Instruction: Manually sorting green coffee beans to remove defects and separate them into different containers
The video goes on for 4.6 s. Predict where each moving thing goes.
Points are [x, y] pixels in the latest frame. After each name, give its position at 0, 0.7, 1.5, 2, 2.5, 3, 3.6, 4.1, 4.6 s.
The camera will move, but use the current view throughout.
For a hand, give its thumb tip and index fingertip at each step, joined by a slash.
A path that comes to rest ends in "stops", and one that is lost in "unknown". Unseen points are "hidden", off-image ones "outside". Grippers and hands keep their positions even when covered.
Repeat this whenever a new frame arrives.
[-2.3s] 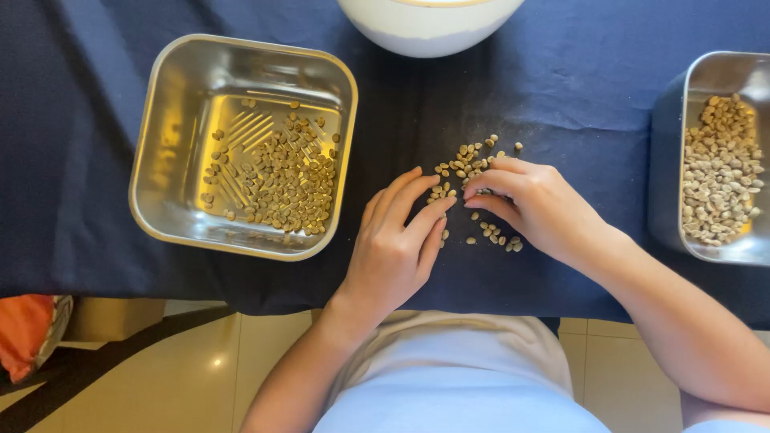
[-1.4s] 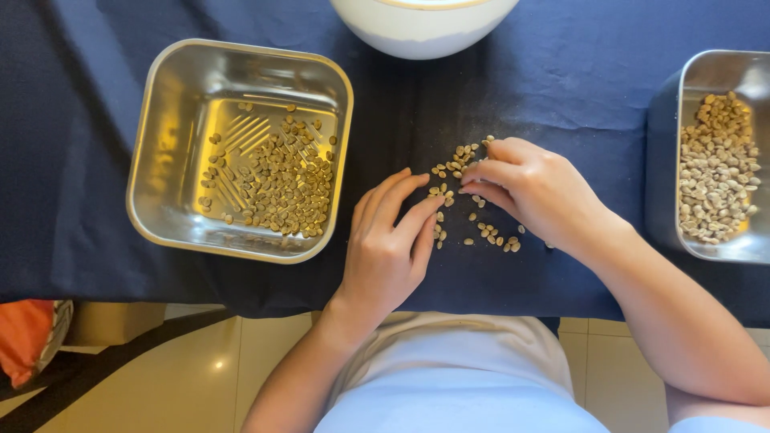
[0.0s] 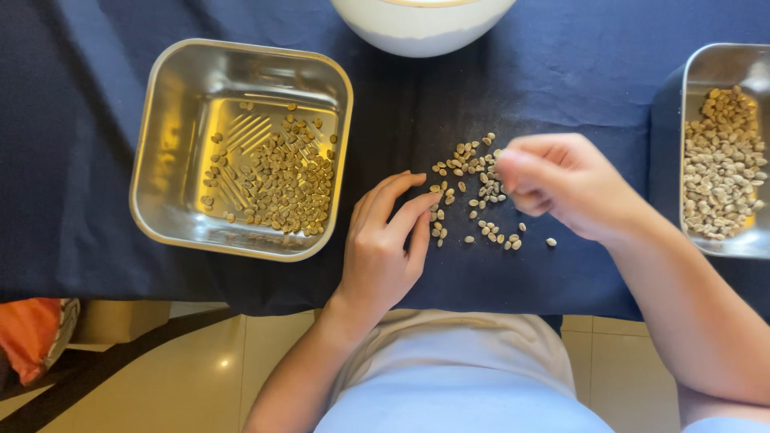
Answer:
green coffee bean: [449, 192] [445, 196] [501, 193] hidden hidden hidden hidden hidden hidden
right hand: [502, 163]/[523, 194] [456, 199]/[456, 187] [506, 196]/[510, 191] [701, 162]/[722, 118] [492, 168]/[496, 164] [517, 137]/[512, 151] [505, 194]/[495, 189] [502, 210]/[502, 204] [518, 152]/[499, 151]

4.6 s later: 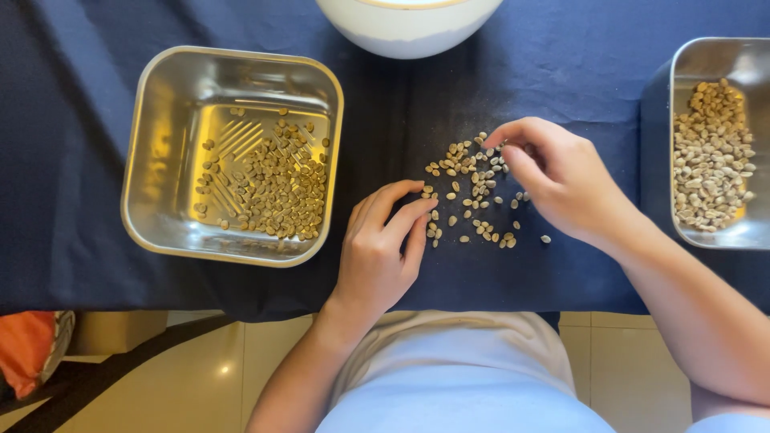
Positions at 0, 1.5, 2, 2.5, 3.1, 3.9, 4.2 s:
green coffee bean: hidden hidden hidden hidden hidden [501, 146] [513, 133]
right hand: [508, 150]/[489, 149] [500, 151]/[483, 152] [486, 160]/[491, 157] [475, 170]/[475, 157] [495, 144]/[488, 154] [517, 147]/[506, 140] [527, 142]/[515, 131]

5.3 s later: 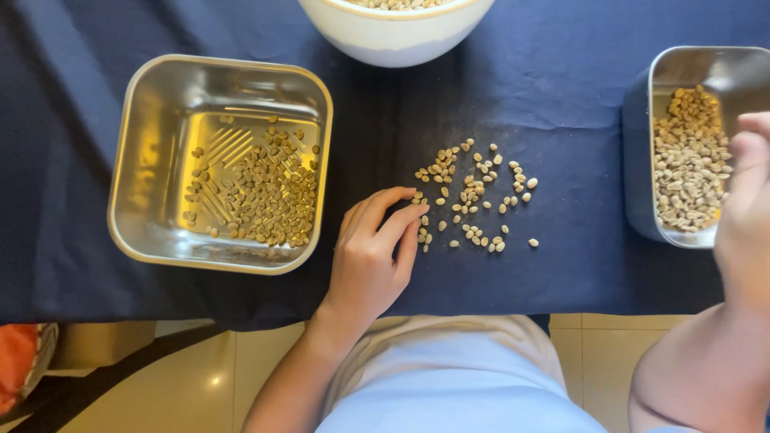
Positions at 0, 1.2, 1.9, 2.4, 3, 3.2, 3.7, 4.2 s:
large pale coffee bean: [532, 183] [540, 197] stops
right hand: [752, 140]/[741, 123] [560, 237]/[537, 215] [596, 207]/[591, 197] [568, 205]/[533, 194] [492, 211]/[493, 206] [483, 217]/[487, 202] [498, 213]/[498, 210] [664, 141]/[663, 139]

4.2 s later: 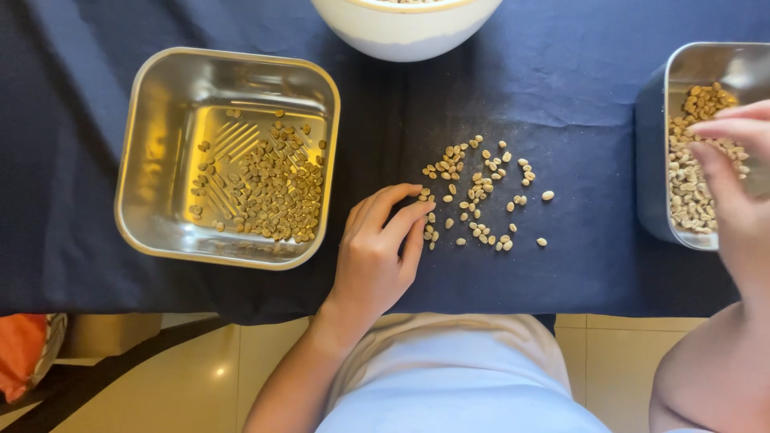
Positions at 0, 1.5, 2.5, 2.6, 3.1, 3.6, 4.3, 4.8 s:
right hand: [680, 139]/[679, 137] [491, 131]/[489, 145] [474, 170]/[468, 168] [475, 171]/[472, 169] [467, 179]/[472, 173] [477, 180]/[472, 175] [477, 178]/[475, 169] [478, 173]/[475, 176]

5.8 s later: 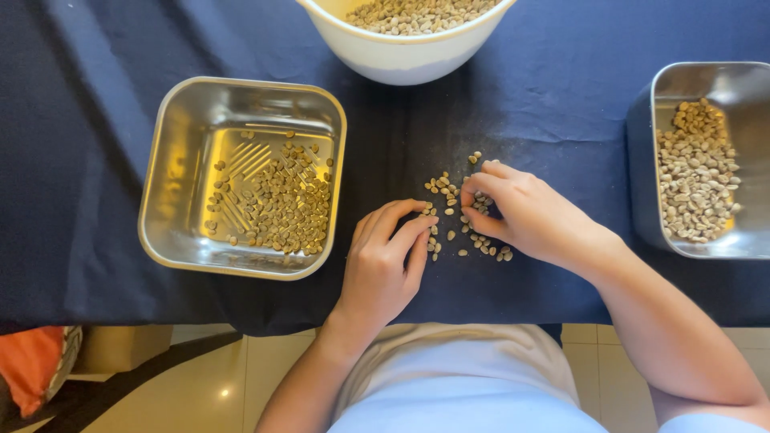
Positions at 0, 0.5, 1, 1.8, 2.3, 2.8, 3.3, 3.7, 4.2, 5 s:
right hand: [467, 212]/[471, 209] outside/[761, 138] [503, 187]/[493, 168] [493, 185]/[483, 178] [496, 194]/[487, 188] [504, 191]/[495, 182] [502, 190]/[505, 186] [510, 179]/[484, 181] [474, 198]/[477, 190] [498, 216]/[496, 205]

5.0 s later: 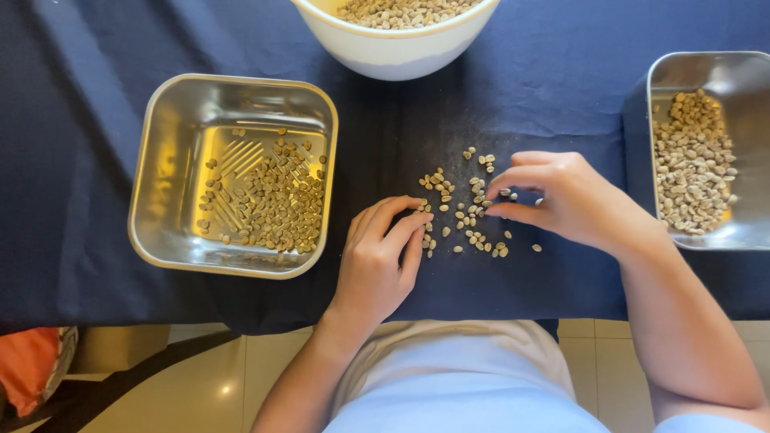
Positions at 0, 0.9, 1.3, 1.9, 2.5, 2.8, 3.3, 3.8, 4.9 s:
left hand: [418, 226]/[428, 216] [418, 226]/[428, 217] [418, 226]/[430, 215] [408, 219]/[422, 204] [418, 227]/[430, 215] [418, 229]/[430, 216] [416, 227]/[428, 216] [390, 229]/[422, 214] [416, 219]/[413, 218]
right hand: [492, 212]/[490, 201] [653, 159]/[644, 138] [510, 192]/[513, 186] [581, 186]/[536, 164] [484, 192]/[477, 184] [466, 201]/[462, 193] [625, 130]/[618, 124] [519, 230]/[479, 199] [462, 196]/[433, 197]

